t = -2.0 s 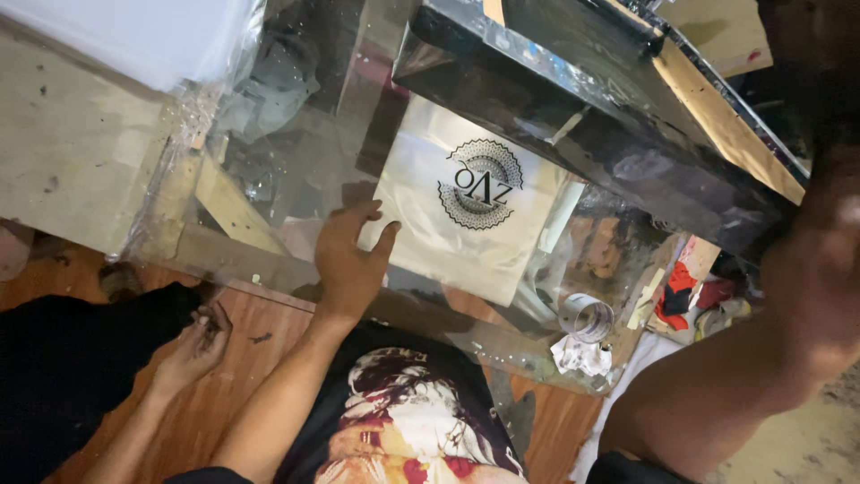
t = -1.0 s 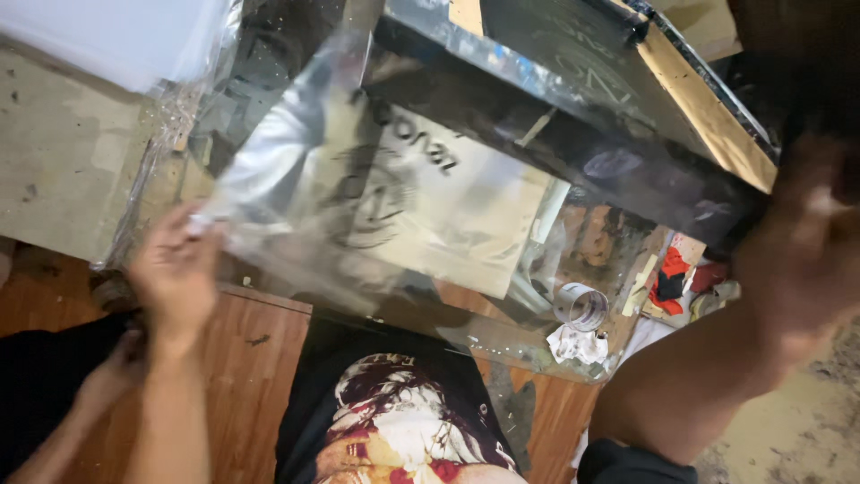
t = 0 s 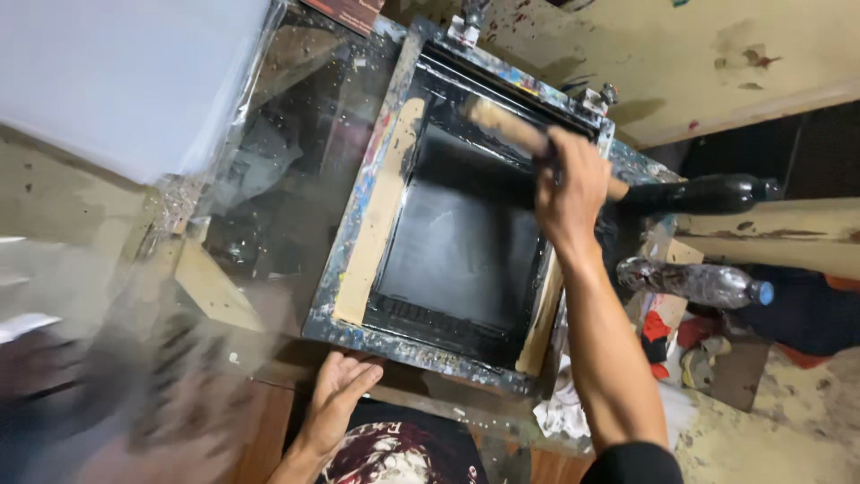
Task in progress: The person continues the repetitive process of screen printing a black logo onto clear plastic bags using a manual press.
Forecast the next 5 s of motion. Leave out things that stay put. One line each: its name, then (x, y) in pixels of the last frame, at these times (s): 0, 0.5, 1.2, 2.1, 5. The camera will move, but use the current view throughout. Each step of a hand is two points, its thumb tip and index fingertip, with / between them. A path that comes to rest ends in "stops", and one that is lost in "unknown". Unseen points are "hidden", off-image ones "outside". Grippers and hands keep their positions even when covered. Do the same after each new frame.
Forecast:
paint-stained screen printing frame: (460, 215) (462, 218) (475, 212) (463, 214) (532, 196)
wooden squeegee: (544, 148) (518, 116) (463, 309) (515, 124) (709, 190)
left hand: (376, 377)/(353, 376) (376, 377)/(349, 381) (368, 349)/(361, 348) (371, 357)/(374, 370) (192, 308)/(176, 288)
right hand: (544, 178)/(548, 143) (519, 146)/(514, 112) (460, 329)/(455, 297) (500, 156)/(507, 102) (736, 277)/(747, 265)

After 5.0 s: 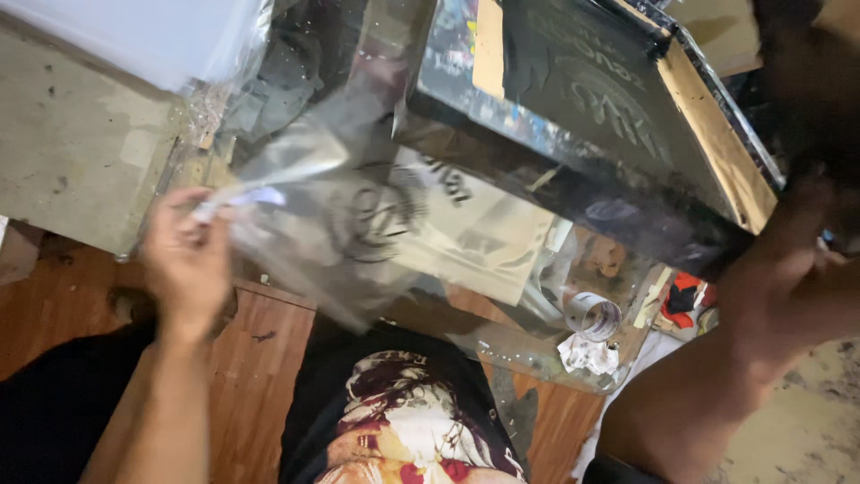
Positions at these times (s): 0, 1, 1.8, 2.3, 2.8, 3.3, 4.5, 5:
paint-stained screen printing frame: (591, 101) (511, 149) (501, 149) (546, 108) (603, 104) (609, 92) (517, 152) (509, 149)
wooden squeegee: (813, 81) (497, 233) (567, 41) (602, 260) (827, 78) (835, 52) (534, 245) (532, 154)
clear plastic bag: (356, 208) (111, 348) hidden hidden hidden hidden hidden hidden
clear plastic bag: (484, 235) (484, 235) (484, 235) (484, 235) (484, 235) (468, 195) (280, 189) (280, 189)
left hand: (224, 220)/(207, 198) (391, 299)/(380, 284) (388, 292)/(384, 302) (434, 351)/(420, 270) (380, 251)/(360, 223) (403, 244)/(405, 237) (404, 314)/(372, 287) (397, 313)/(379, 284)
right hand: (830, 182)/(845, 170) (489, 257)/(494, 215) (551, 74)/(563, 15) (618, 270)/(662, 245) (820, 205)/(850, 153) (853, 146)/outside (547, 274)/(553, 230) (534, 183)/(530, 135)

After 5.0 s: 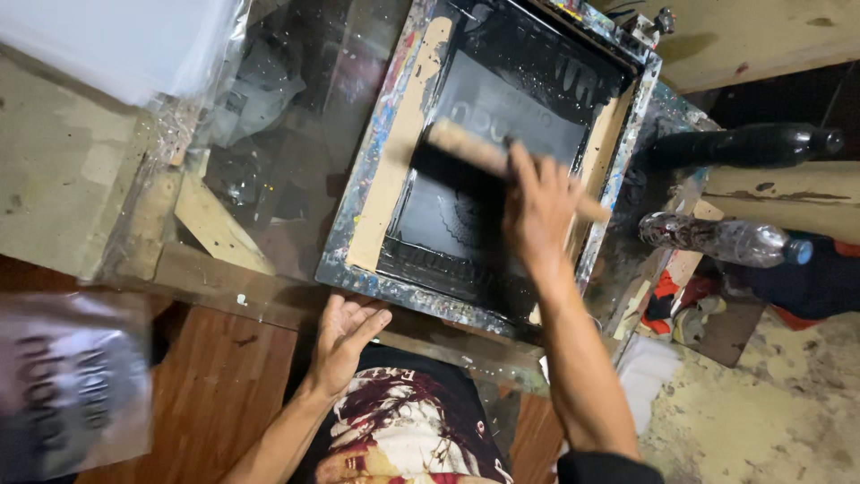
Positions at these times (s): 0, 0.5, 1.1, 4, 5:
wooden squeegee: (517, 172) (507, 199) (494, 196) hidden (538, 249)
clear plastic bag: hidden hidden hidden (456, 217) (245, 202)
left hand: (379, 328)/(362, 297) (371, 319)/(357, 299) (374, 309)/(371, 309) (370, 262)/(376, 248) (408, 347)/(383, 321)
right hand: (519, 200)/(516, 153) (511, 230)/(505, 186) (488, 230)/(491, 179) unknown

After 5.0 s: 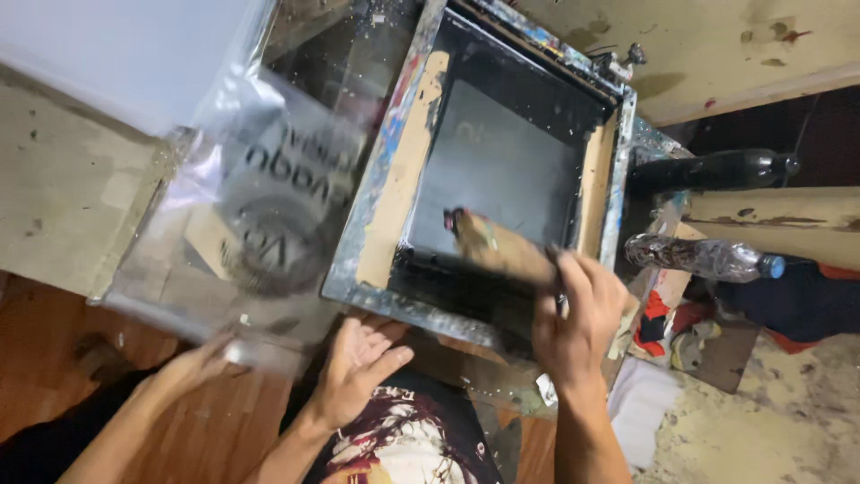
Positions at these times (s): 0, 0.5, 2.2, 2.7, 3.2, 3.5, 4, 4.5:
paint-stained screen printing frame: (494, 175) (475, 189) (479, 185) (555, 163) (588, 134) (583, 146) (568, 147) (533, 167)
wooden squeegee: (531, 262) (541, 93) (534, 131) (728, 147) (776, 125) (782, 136) (763, 132) (617, 260)
clear plastic bag: hidden hidden hidden (448, 261) (459, 228) (459, 234) (445, 248) (279, 184)
left hand: (408, 360)/(384, 335) (392, 344)/(362, 342) (396, 328)/(372, 360) (418, 289)/(404, 236) (371, 266)/(370, 261) (386, 271)/(385, 261) (367, 276)/(350, 237) (283, 315)/(229, 267)
right hand: (556, 289)/(564, 262) (535, 125)/(533, 80) (535, 160)/(537, 120) (732, 247)/(744, 274) (803, 202)/(785, 255) (799, 213)/(802, 210) (779, 221)/(796, 213) (637, 292)/(686, 291)

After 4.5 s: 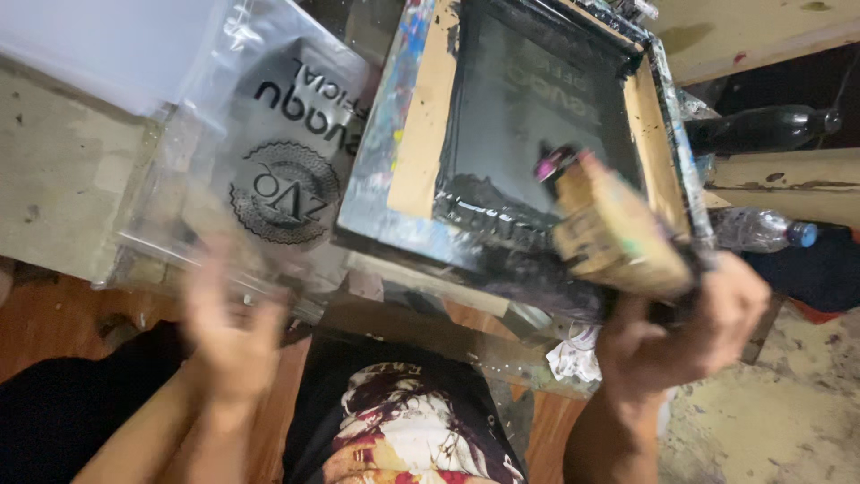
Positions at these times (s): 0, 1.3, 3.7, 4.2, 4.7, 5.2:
paint-stained screen printing frame: (537, 134) (493, 158) hidden (583, 113) (566, 124) (514, 148)
wooden squeegee: (629, 235) (486, 239) hidden (814, 94) (780, 105) (537, 251)
clear plastic bag: hidden hidden (459, 206) (459, 221) (217, 156) (227, 144)
left hand: (280, 297)/(222, 249) (388, 303)/(372, 291) (377, 250)/(375, 246) (377, 243)/(390, 221) (80, 222)/(91, 222) (408, 344)/(382, 329)
right hand: (650, 270)/(705, 269) (493, 267)/(485, 225) unknown

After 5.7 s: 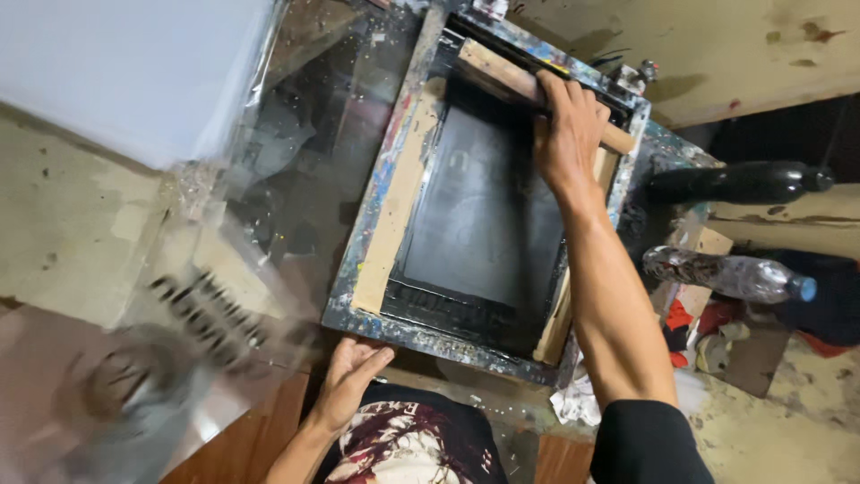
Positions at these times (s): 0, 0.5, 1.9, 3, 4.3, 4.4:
paint-stained screen printing frame: (484, 195) (492, 197) (513, 206) (612, 167) (522, 220) (509, 217)
wooden squeegee: (544, 97) (486, 291) (550, 269) outside (534, 321) (524, 330)
clear plastic bag: hidden hidden hidden (478, 251) (287, 235) (287, 235)
left hand: (388, 359)/(373, 363) (384, 349)/(375, 335) (419, 396)/(415, 368) (385, 304)/(384, 300) (411, 410)/(391, 363) (403, 402)/(376, 375)
right hand: (539, 130)/(540, 87) (489, 314)/(478, 282) (593, 294)/(598, 257) outside (570, 356)/(582, 329) (534, 354)/(536, 323)

